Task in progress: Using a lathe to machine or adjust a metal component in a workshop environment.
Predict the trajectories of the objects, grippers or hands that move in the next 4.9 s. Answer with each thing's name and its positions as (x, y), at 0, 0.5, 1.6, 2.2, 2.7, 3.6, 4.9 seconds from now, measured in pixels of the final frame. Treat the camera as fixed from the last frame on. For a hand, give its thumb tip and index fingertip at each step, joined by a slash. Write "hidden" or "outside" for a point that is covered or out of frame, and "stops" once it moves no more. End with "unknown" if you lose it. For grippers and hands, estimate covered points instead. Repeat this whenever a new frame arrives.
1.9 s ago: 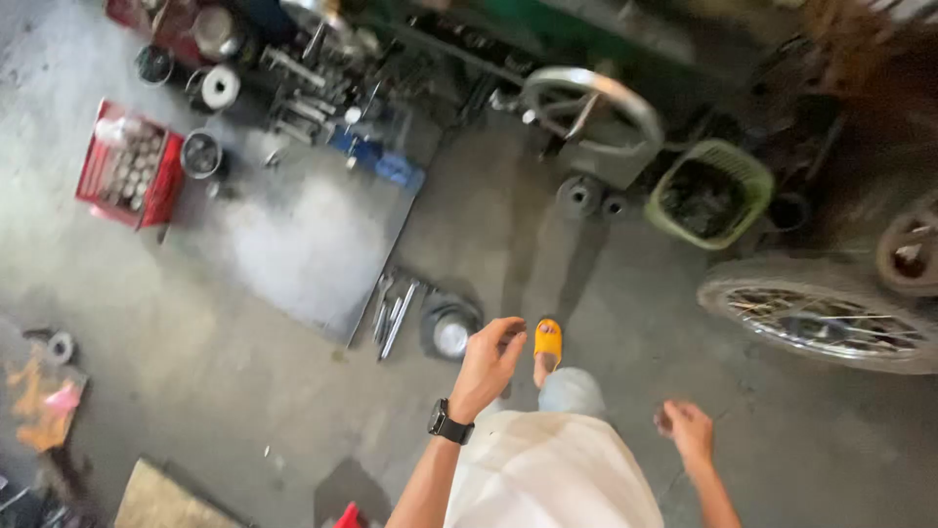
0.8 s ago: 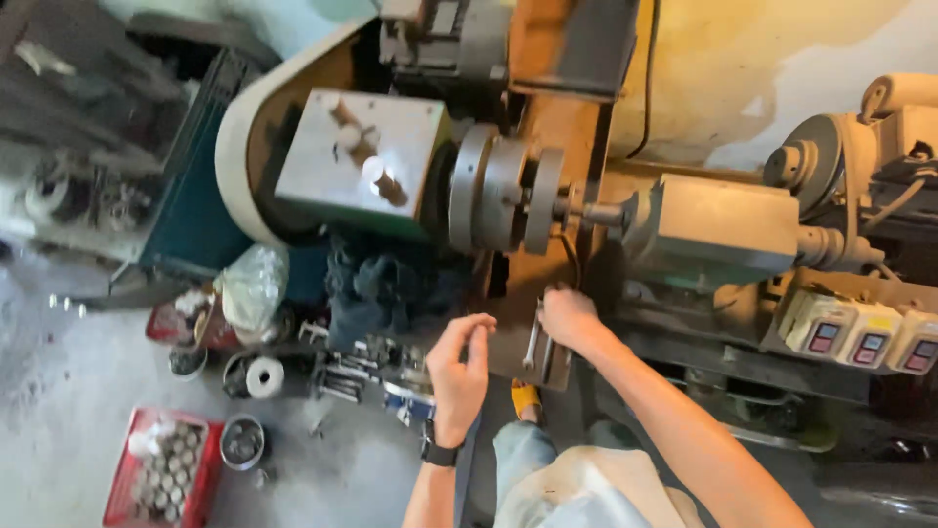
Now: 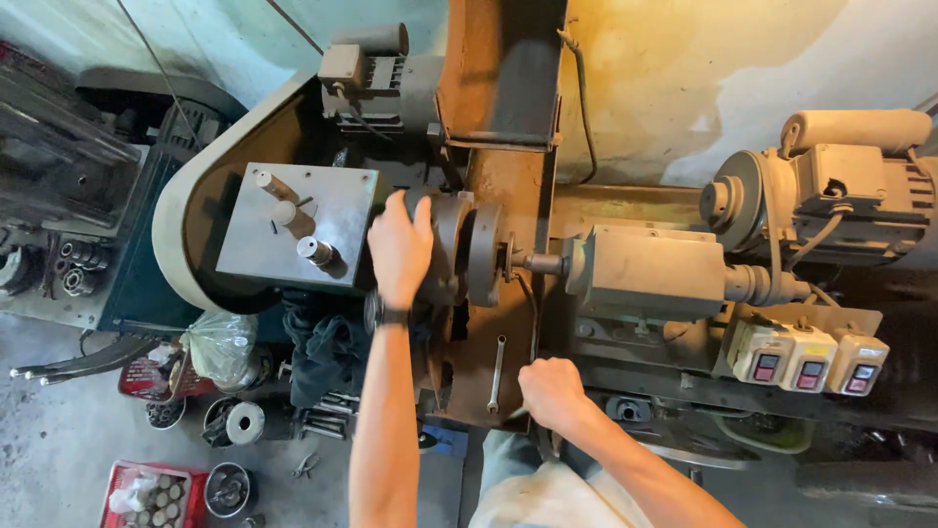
metal rod: (532, 399) (530, 416) (511, 167) (618, 182) (613, 184) (562, 347) hidden
round steel lathe chuck: (451, 248) (451, 253) (453, 253) (448, 248) (446, 249) (473, 220) hidden
small chrome handwheel: (391, 452) (391, 452) (391, 452) (391, 452) (391, 452) (397, 418) (383, 464)
left hand: (424, 202)/(404, 197) (410, 285)/(389, 263) (433, 197)/(417, 209) (425, 303)/(396, 280) (427, 203)/(404, 196) (395, 405)/(364, 410) unknown
right hand: (537, 396)/(540, 395) (538, 432)/(540, 429) (506, 168)/(517, 191) (605, 194)/(621, 204) (602, 193)/(617, 199) (616, 330)/(602, 325) unknown

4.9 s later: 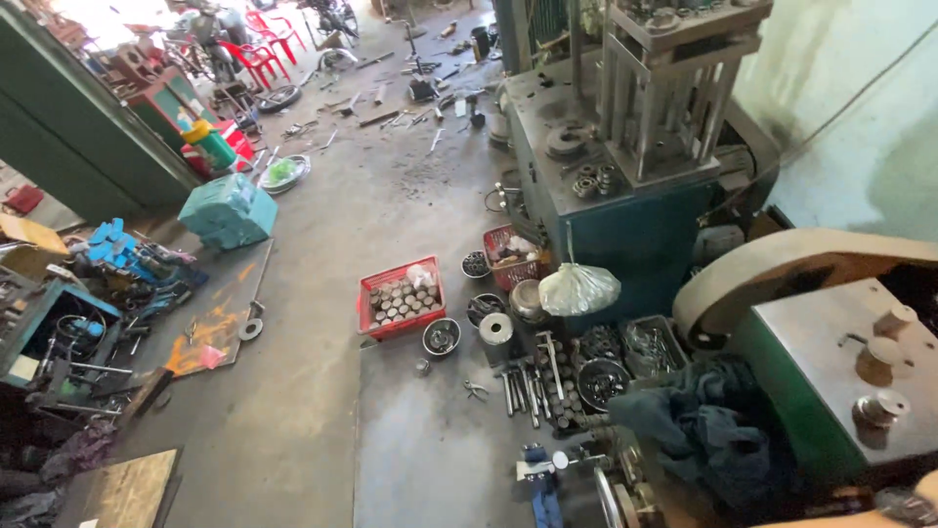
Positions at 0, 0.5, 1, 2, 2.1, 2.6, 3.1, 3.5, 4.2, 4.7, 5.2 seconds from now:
round steel lathe chuck: hidden outside outside outside outside outside outside outside (879, 474) outside outside
small chrome handwheel: (607, 499) (607, 499) (607, 499) (607, 499) (607, 499) (587, 470) (587, 469) (584, 469) (626, 477) stops

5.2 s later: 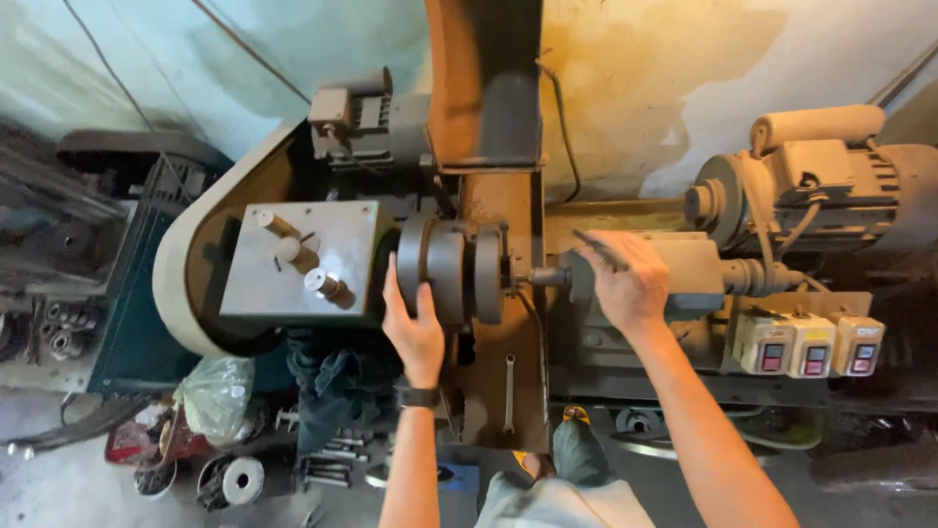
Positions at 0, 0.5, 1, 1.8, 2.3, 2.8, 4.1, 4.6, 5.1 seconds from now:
metal rod: (601, 249) (567, 420) (518, 435) (594, 244) (591, 245) (601, 242) (496, 428) (617, 236) (595, 236)
small chrome handwheel: (393, 478) (393, 478) (393, 454) (416, 495) (416, 495) (416, 495) (407, 467) (422, 482) (422, 482)
left hand: (423, 282)/(393, 259) (381, 466)/(357, 473) (394, 454)/(385, 462) (433, 221)/(415, 229) (427, 357)/(402, 336) (428, 253)/(402, 241) (392, 464)/(379, 471) (444, 270)/(425, 250) (422, 249)/(399, 239)
right hand: (582, 245)/(587, 238) (558, 427)/(551, 414) (503, 450)/(496, 438) (575, 242)/(582, 237) (575, 245)/(579, 242) (583, 239)/(588, 235) (485, 439)/(478, 437) (595, 237)/(592, 234) (575, 240)/(583, 234)

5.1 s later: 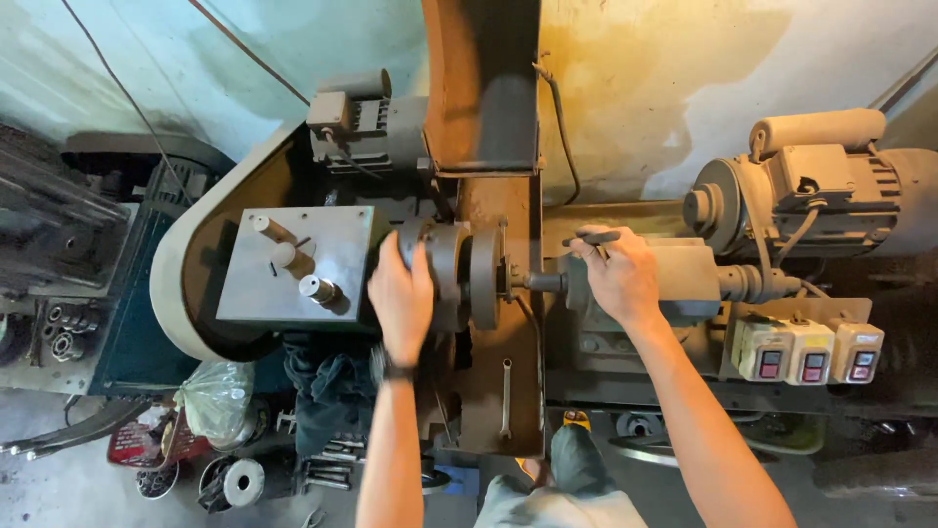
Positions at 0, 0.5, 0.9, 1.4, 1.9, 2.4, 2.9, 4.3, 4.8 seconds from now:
metal rod: (592, 239) (587, 249) (598, 248) (578, 226) (503, 204) (588, 184) (600, 213) (687, 301) (482, 445)
small chrome handwheel: (425, 481) (425, 481) (425, 481) (425, 481) (425, 481) (425, 481) (425, 481) (425, 481) (387, 461)
left hand: (420, 251)/(398, 241) (417, 250)/(400, 233) (425, 319)/(393, 296) (425, 240)/(412, 236) (427, 230)/(411, 246) (424, 235)/(399, 228) (427, 280)/(397, 259) (423, 420)/(397, 414) (395, 455)/(373, 459)
right hand: (572, 243)/(580, 237) (573, 249)/(575, 247) (581, 250)/(581, 246) (588, 208)/(577, 216) (494, 212)/(506, 231) (575, 193)/(580, 195) (590, 224)/(599, 226) (613, 349)/(602, 343) (474, 458)/(460, 452)

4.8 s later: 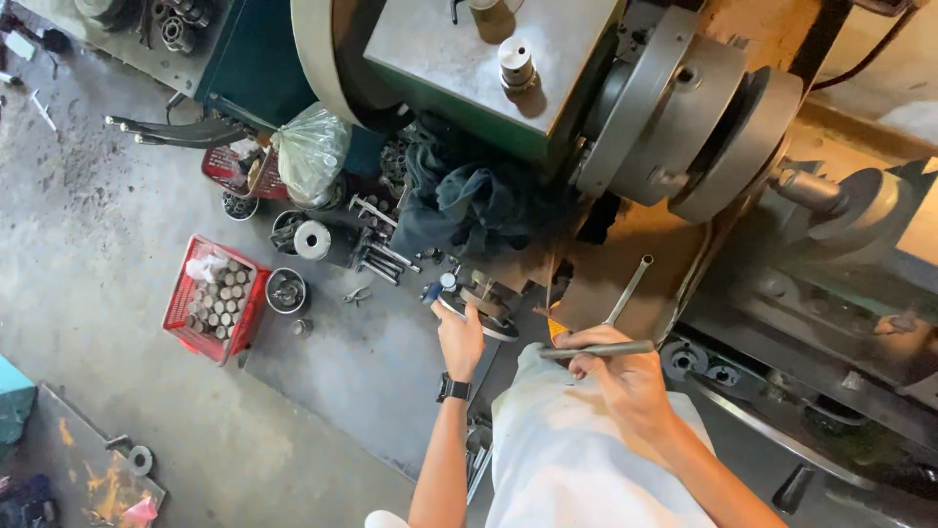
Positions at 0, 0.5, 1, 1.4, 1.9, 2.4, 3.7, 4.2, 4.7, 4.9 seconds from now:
metal rod: (596, 349) (703, 346) outside outside outside outside outside outside (918, 184) (924, 182)
round steel lathe chuck: (683, 120) (683, 120) (623, 140) (663, 139) (649, 148) (640, 165) (659, 138) (643, 142) (645, 152) (642, 150)
small chrome handwheel: (476, 315) (485, 316) (600, 408) stops
left hand: (469, 306)/(443, 299) (471, 299)/(443, 295) (658, 45)/(620, 48) (632, 138)/(605, 96) (680, 74)/(652, 41) (550, 281)/(540, 247) (666, 145)/(652, 101) (657, 98)/(628, 61) (673, 73)/(653, 32) (656, 99)/(625, 65)
right hand: (582, 358)/(568, 345) (680, 347)/(669, 332) outside outside outside outside outside (905, 174)/(920, 166) (882, 184)/(902, 169) (887, 181)/(905, 169)

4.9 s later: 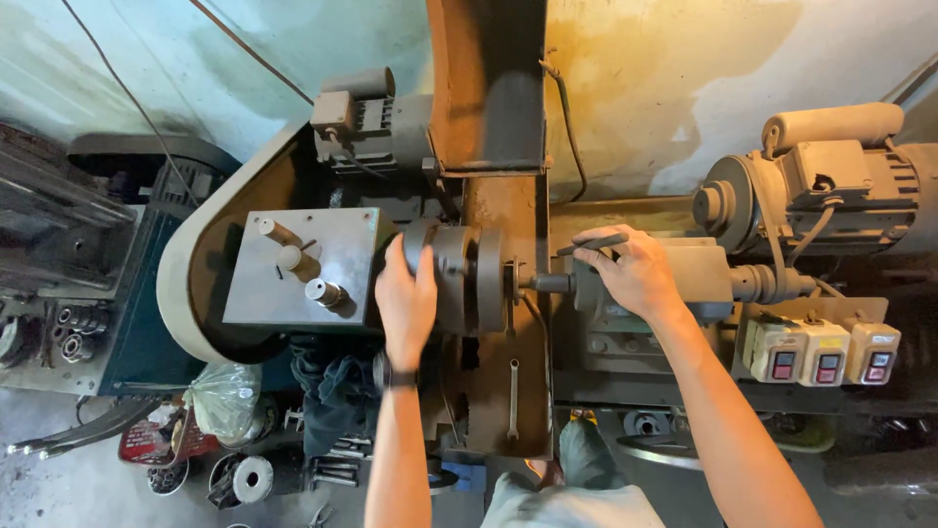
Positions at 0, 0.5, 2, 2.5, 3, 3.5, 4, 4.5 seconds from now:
metal rod: (592, 245) (594, 251) (584, 219) (587, 216) (627, 367) (488, 439) (665, 270) (612, 231)
small chrome handwheel: (434, 480) (434, 480) (434, 480) (434, 480) (398, 469) (419, 457) (435, 474) (435, 474)
left hand: (428, 254)/(405, 239) (425, 316)/(398, 292) (441, 361)/(406, 335) (426, 269)/(401, 249) (386, 461)/(369, 458) (403, 453)/(380, 452) (410, 358)/(405, 345) (440, 231)/(417, 228)
right hand: (576, 251)/(579, 242) (582, 259)/(581, 248) (577, 233)/(586, 231) (580, 229)/(588, 227) (615, 352)/(604, 350) (481, 449)/(470, 440) (624, 273)/(622, 261) (588, 238)/(590, 234)

